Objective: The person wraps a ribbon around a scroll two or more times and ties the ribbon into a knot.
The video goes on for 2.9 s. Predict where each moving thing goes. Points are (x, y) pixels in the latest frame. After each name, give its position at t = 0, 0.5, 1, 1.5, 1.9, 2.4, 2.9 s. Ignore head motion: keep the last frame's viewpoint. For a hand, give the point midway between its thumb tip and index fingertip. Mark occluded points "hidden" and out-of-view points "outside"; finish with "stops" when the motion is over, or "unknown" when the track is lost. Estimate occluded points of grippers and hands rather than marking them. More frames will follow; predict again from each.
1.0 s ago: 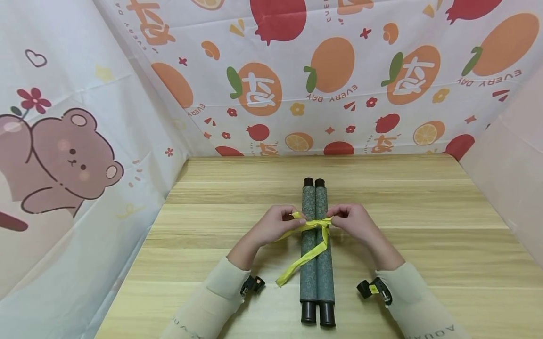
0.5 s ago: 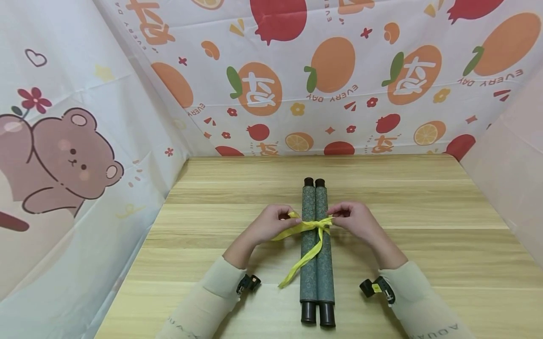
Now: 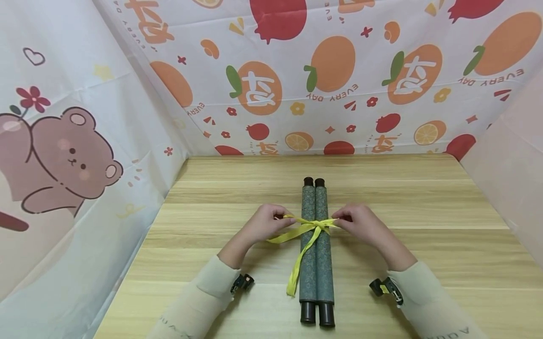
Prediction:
left hand: (280, 223) (275, 226) (271, 227) (270, 226) stops
right hand: (320, 222) (325, 224) (331, 226) (335, 229) (337, 234) (338, 236) (340, 238)

